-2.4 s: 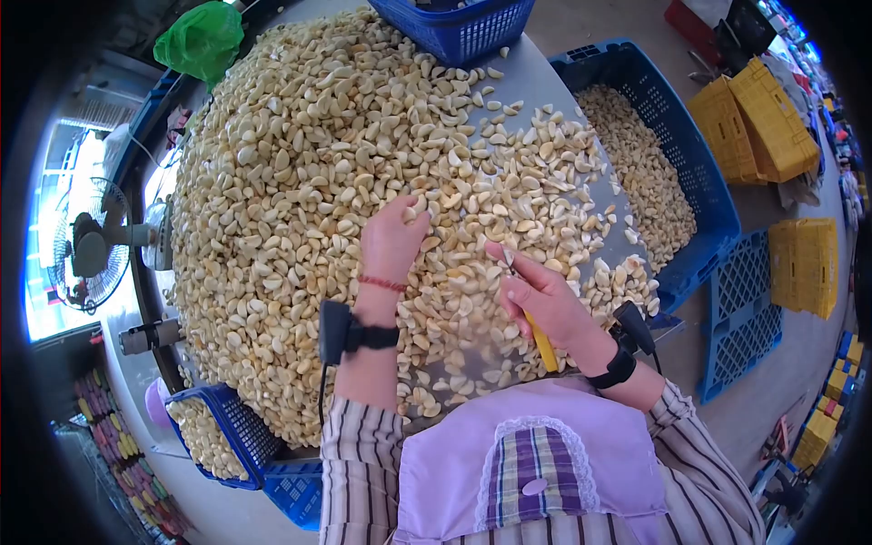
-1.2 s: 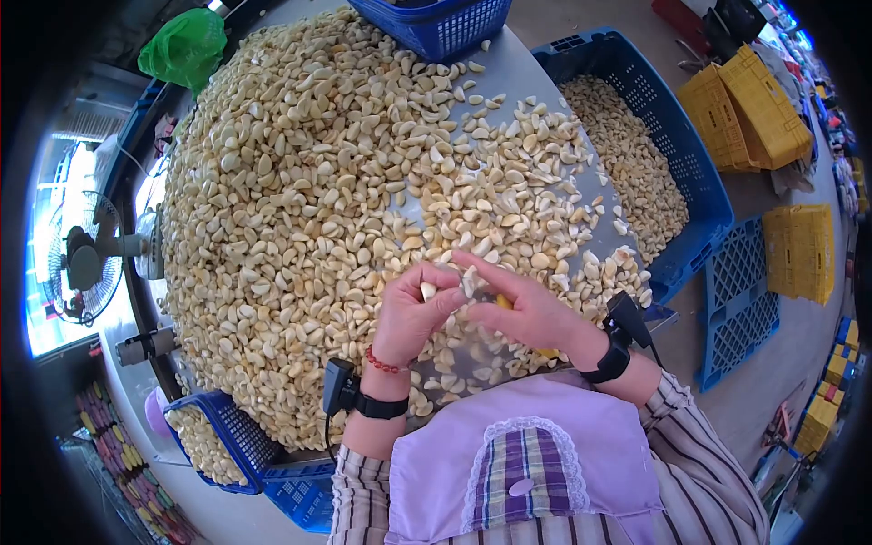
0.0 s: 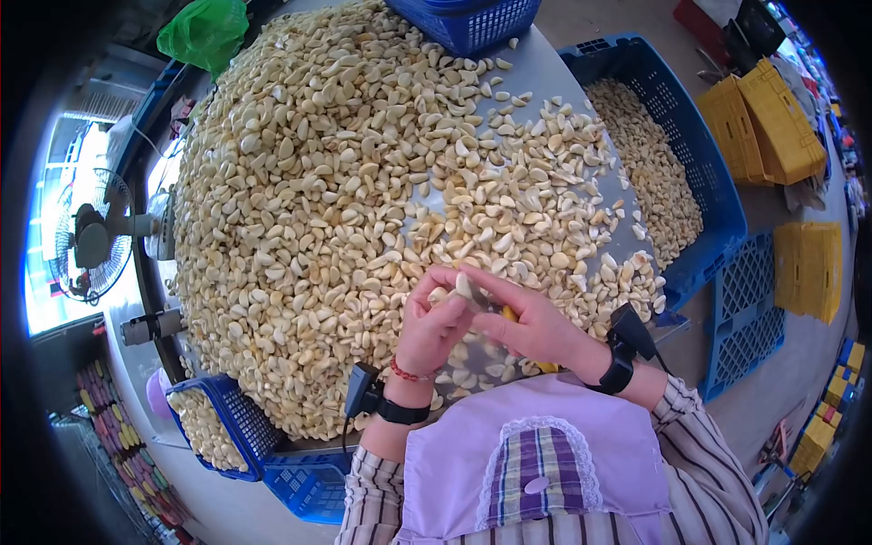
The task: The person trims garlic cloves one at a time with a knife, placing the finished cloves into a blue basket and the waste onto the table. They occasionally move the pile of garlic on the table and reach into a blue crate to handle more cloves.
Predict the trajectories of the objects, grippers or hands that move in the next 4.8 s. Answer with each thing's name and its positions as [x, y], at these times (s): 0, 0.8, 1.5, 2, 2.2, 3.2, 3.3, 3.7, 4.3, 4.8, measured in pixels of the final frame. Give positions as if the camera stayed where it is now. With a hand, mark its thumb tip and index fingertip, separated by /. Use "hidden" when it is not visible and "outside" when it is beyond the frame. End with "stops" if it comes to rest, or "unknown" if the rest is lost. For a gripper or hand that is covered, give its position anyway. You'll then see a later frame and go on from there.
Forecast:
yellow-handled knife: [511, 316] [543, 314] [507, 326] [549, 312] [534, 315] [523, 314] [508, 324] [521, 309] [549, 312] [515, 332]
garlic clove: hidden [419, 220] [463, 308] hidden hidden hidden hidden hidden hidden hidden
garlic clove: hidden hidden hidden hidden hidden [391, 258] [424, 304] hidden hidden hidden
garlic clove: hidden hidden hidden hidden hidden hidden hidden hidden [387, 255] [474, 310]
left hand: [459, 292]/[457, 284] [430, 222]/[417, 211] [451, 323]/[445, 312] [183, 408]/[175, 407] [200, 378]/[176, 378] [392, 268]/[387, 262] [415, 294]/[414, 289] [383, 220]/[375, 219] [386, 253]/[379, 251] [469, 325]/[456, 308]
right hand: [478, 322]/[466, 267] [514, 283]/[502, 247] [472, 334]/[459, 274] [533, 273]/[517, 235] [514, 276]/[498, 242] [497, 306]/[488, 264] [483, 324]/[475, 267] [494, 307]/[484, 259] [521, 291]/[509, 256] [485, 347]/[474, 280]

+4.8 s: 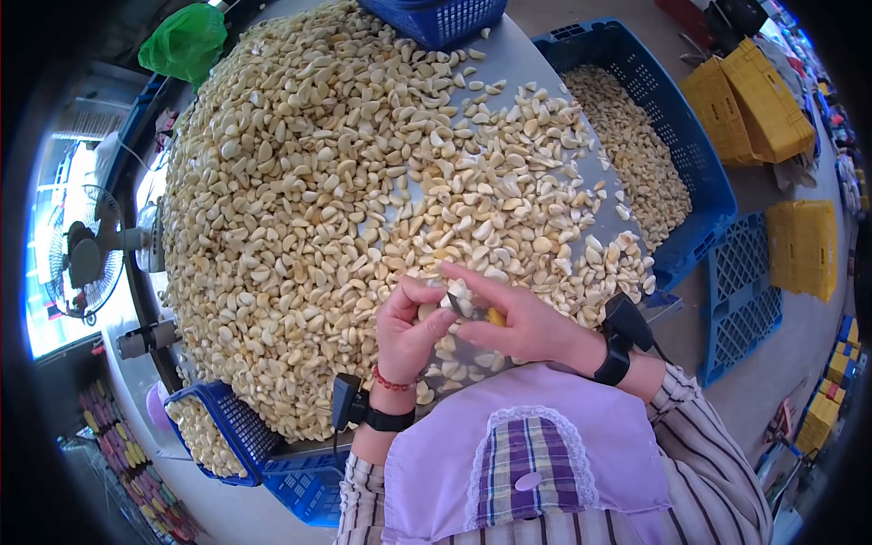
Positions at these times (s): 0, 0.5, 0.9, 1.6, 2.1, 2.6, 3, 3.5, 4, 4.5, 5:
yellow-handled knife: [495, 316] [564, 283] [550, 290] [540, 317] [590, 278] [579, 284] [569, 283] [562, 281] [533, 298] [575, 276] [543, 289]
garlic clove: hidden hidden [463, 273] [478, 306] hidden hidden hidden hidden hidden hidden hidden
garlic clove: hidden hidden hidden [537, 290] [612, 246] [598, 249] [587, 256] [577, 273] [544, 299] [587, 245] [555, 293]
garlic clove: hidden hidden hidden hidden hidden [476, 257] [453, 264] [444, 277] [462, 287] hidden hidden
garlic clove: hidden hidden hidden hidden hidden hidden hidden [480, 267] [500, 268] hidden hidden
garlic clove: hidden hidden hidden hidden hidden hidden hidden hidden hidden [490, 227] [497, 262]
left hand: [448, 313]/[434, 296] [458, 266]/[454, 268] [453, 275]/[457, 271] [463, 310]/[461, 301] [495, 278]/[492, 267] [479, 258]/[474, 246] [473, 254]/[470, 252] [474, 274]/[472, 265] [482, 271]/[478, 280] [472, 237]/[472, 242] [487, 275]/[491, 263]
right hand: [464, 334]/[450, 266] [547, 241]/[530, 210] [522, 285]/[513, 241] [505, 298]/[488, 257] [582, 234]/[559, 209] [563, 239]/[545, 216] [548, 251]/[535, 224] [539, 274]/[529, 235] [508, 309]/[497, 242] [561, 231]/[545, 206] [519, 300]/[513, 233]

